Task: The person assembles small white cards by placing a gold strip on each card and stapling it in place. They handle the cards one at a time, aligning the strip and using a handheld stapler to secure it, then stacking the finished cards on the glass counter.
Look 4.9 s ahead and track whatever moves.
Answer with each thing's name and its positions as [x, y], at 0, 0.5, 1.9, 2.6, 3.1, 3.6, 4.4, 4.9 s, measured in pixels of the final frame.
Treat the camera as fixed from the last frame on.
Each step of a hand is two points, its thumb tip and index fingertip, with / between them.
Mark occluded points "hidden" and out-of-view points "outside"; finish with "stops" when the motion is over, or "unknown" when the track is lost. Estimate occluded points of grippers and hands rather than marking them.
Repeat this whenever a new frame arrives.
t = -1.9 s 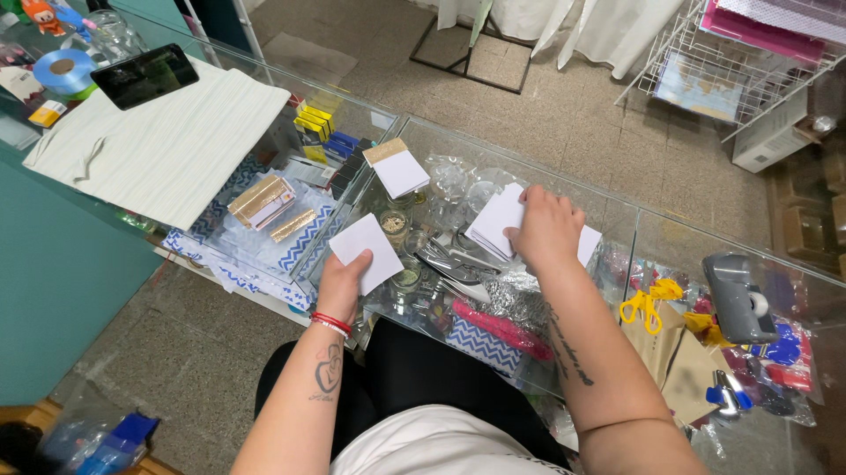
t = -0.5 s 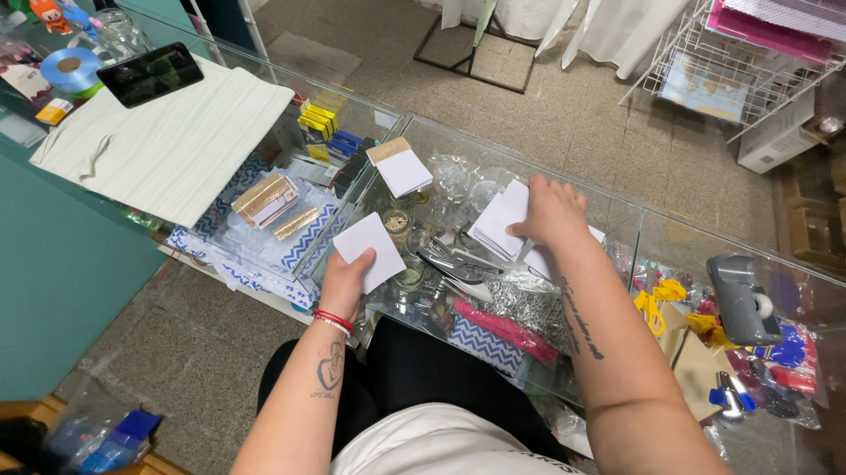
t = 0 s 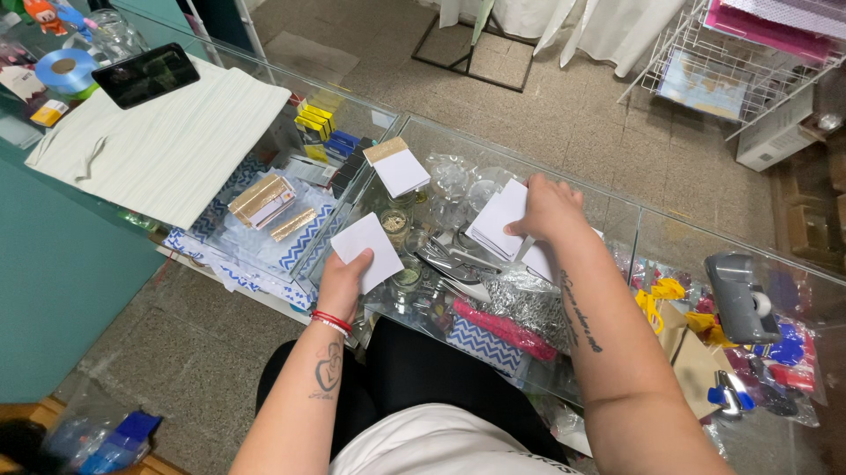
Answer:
left hand: [373, 248]/[366, 241] [373, 248]/[366, 242] [376, 253]/[370, 242] [372, 255]/[363, 230] [371, 256]/[356, 237] [357, 239]/[357, 239] [318, 241]/[325, 223] [294, 227]/[298, 222]
right hand: [507, 233]/[527, 192] [509, 232]/[528, 190] [375, 244]/[368, 223] [381, 267]/[397, 214] [389, 253]/[385, 239] [392, 256]/[390, 242] [390, 256]/[390, 234] [391, 260]/[387, 228]

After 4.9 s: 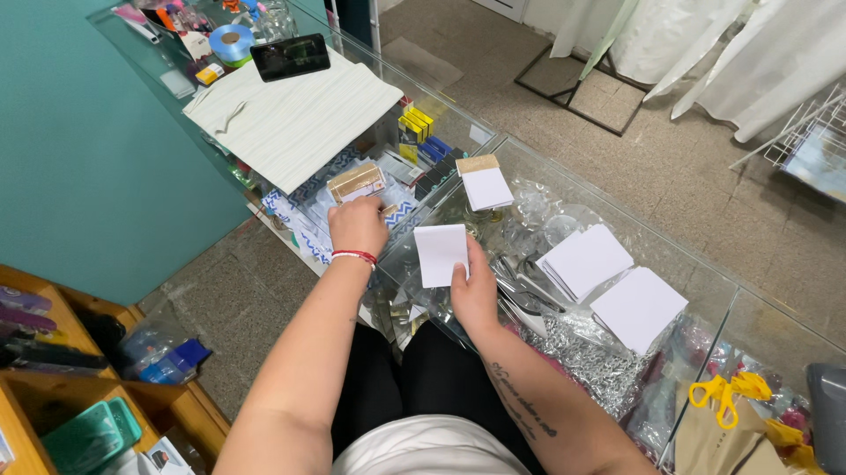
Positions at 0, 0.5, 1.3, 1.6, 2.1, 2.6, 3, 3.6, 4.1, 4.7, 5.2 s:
small stack of white cards: [442, 255] [442, 261] [440, 263] [440, 262] [441, 265] [439, 268] [449, 240] [448, 242] [450, 242] [451, 216] [451, 222]
folded gold strip: [381, 212] [439, 229] [442, 231] [442, 229] [444, 233] [440, 236] [423, 215] [418, 225] [416, 232] [426, 244] [456, 258]
left hand: [377, 216]/[381, 212] [435, 227]/[439, 219] [437, 229]/[441, 222] [437, 227]/[443, 223] [441, 235]/[446, 227] [437, 238]/[439, 235] [422, 222]/[426, 213] [424, 224]/[424, 212] [422, 228]/[421, 218] [423, 232]/[422, 226] [445, 258]/[442, 249]
right hand: [459, 269]/[463, 238] [460, 271]/[461, 236] [460, 271]/[457, 240] [462, 271]/[457, 240] [460, 272]/[458, 241] [457, 275]/[453, 244] [464, 259]/[483, 231] [462, 252]/[465, 244] [463, 253]/[464, 247] [453, 261]/[456, 247] [470, 251]/[461, 255]

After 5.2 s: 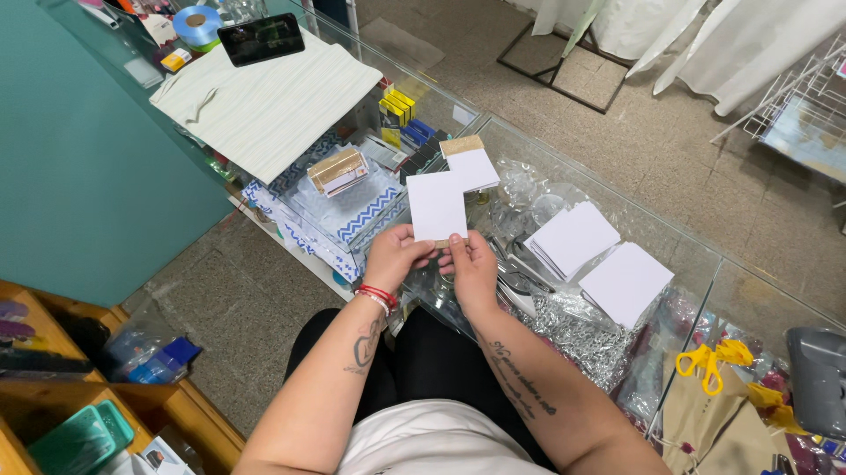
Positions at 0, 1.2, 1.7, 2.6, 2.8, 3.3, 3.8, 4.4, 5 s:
small stack of white cards: [436, 207] [419, 193] [431, 189] [446, 194] [448, 196] [450, 200] [448, 200] [425, 188] [456, 209]
folded gold strip: [443, 243] [440, 226] [454, 223] [472, 229] [475, 230] [478, 232] [476, 233] [450, 221] [428, 222]
metal handheld stapler: hidden [489, 264] [462, 254] [481, 256] [483, 257] [486, 259] [485, 259] [485, 250] [472, 260]
left hand: [432, 244]/[428, 235] [426, 228]/[424, 225] [440, 226]/[438, 222] [456, 234]/[453, 229] [460, 236]/[455, 230] [462, 240]/[456, 232] [463, 240]/[458, 235] [443, 229]/[440, 226] [443, 243]/[437, 238]
right hand: [457, 235]/[448, 240] [489, 286]/[514, 266] [461, 272]/[474, 252] [468, 262]/[475, 266] [469, 262]/[478, 268] [471, 263]/[479, 272] [472, 264]/[480, 272] [478, 271]/[491, 258] [463, 283]/[495, 255]

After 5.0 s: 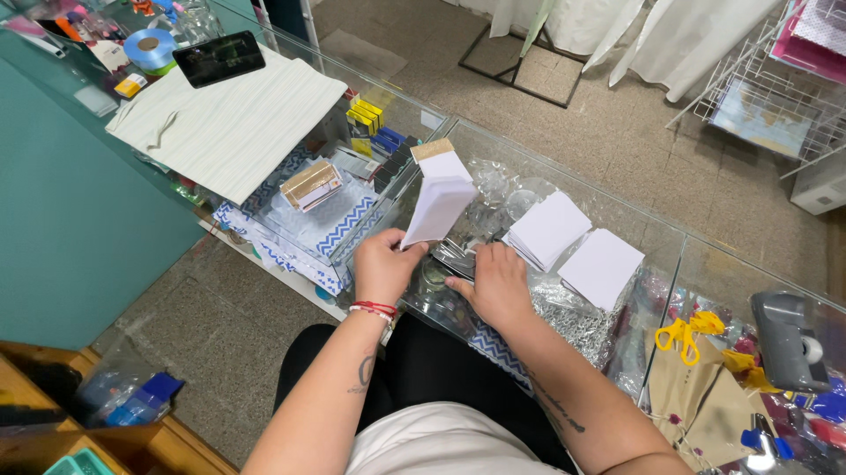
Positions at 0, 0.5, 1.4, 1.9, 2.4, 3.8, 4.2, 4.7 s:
small stack of white cards: [435, 211] [416, 197] [430, 261] [435, 182] [436, 159] stops
folded gold strip: [409, 226] [391, 229] [413, 223] [423, 155] [429, 133] [432, 139] stops
metal handheld stapler: [455, 260] [453, 260] [465, 261] [474, 262] stops
left hand: [425, 246]/[419, 241] [399, 235]/[395, 233] [405, 234]/[412, 232] [390, 222]/[397, 221] [402, 227]/[403, 229] [408, 231]/[408, 231] [420, 237]/[418, 240] [416, 237]/[415, 240]
right hand: [448, 283]/[476, 253] [447, 284]/[475, 253] [450, 245]/[445, 222] [449, 177]/[453, 163] [450, 152]/[455, 142] [452, 204]/[449, 173] [541, 258]/[548, 234] [545, 247]/[545, 241]

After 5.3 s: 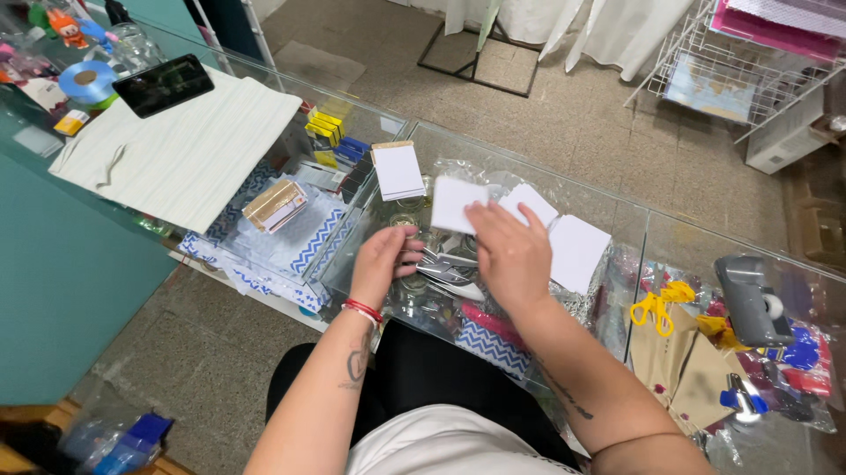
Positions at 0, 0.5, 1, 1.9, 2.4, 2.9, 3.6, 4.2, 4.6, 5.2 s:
small stack of white cards: [459, 205] [370, 241] [386, 250] [386, 254] [382, 252] [384, 253] [385, 253] [390, 253] [367, 256] [386, 257]
left hand: [401, 230]/[406, 233] [369, 242]/[364, 231] [383, 255]/[381, 240] [388, 263]/[385, 249] [386, 259]/[379, 247] [389, 261]/[383, 248] [388, 261]/[382, 249] [377, 256]/[373, 237] [359, 245]/[357, 234] [384, 264]/[375, 245]
right hand: [484, 233]/[469, 212] [434, 282]/[416, 244] [410, 287]/[410, 233] [418, 281]/[424, 227] [508, 252]/[508, 236] [512, 247]/[511, 234] [517, 245]/[510, 235] [422, 273]/[400, 264] [392, 292]/[369, 276] [401, 292]/[423, 228]

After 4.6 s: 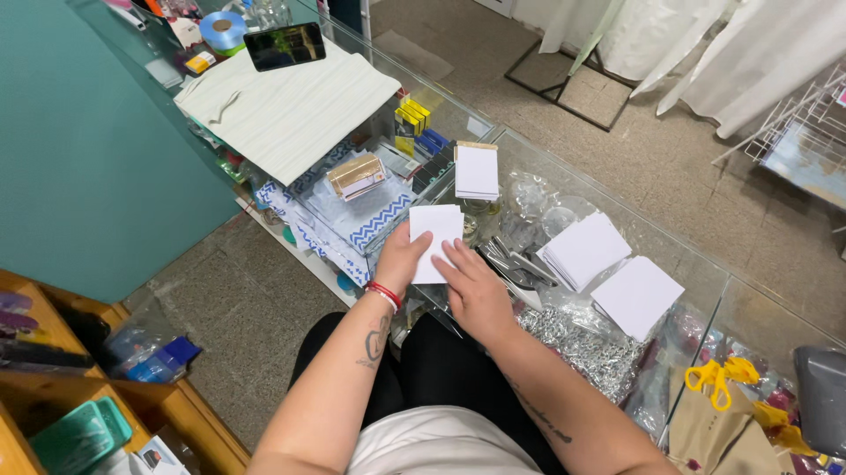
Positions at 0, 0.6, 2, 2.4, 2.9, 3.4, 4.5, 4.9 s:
small stack of white cards: [435, 241] [451, 248] stops
folded gold strip: hidden hidden hidden hidden hidden hidden [402, 192] [452, 214]
left hand: [429, 229]/[428, 219] [446, 255]/[442, 234] [440, 255]/[447, 247] [438, 257]/[446, 248] [371, 190]/[373, 171] [351, 173]/[355, 154] [386, 194]/[384, 189] [430, 221]/[436, 215]
right hand: [451, 282]/[434, 260] [457, 285]/[497, 228] [466, 273]/[483, 223] [467, 267]/[471, 228] [473, 262]/[478, 233] [474, 262]/[476, 235] [472, 262]/[467, 241] [473, 263]/[480, 227]

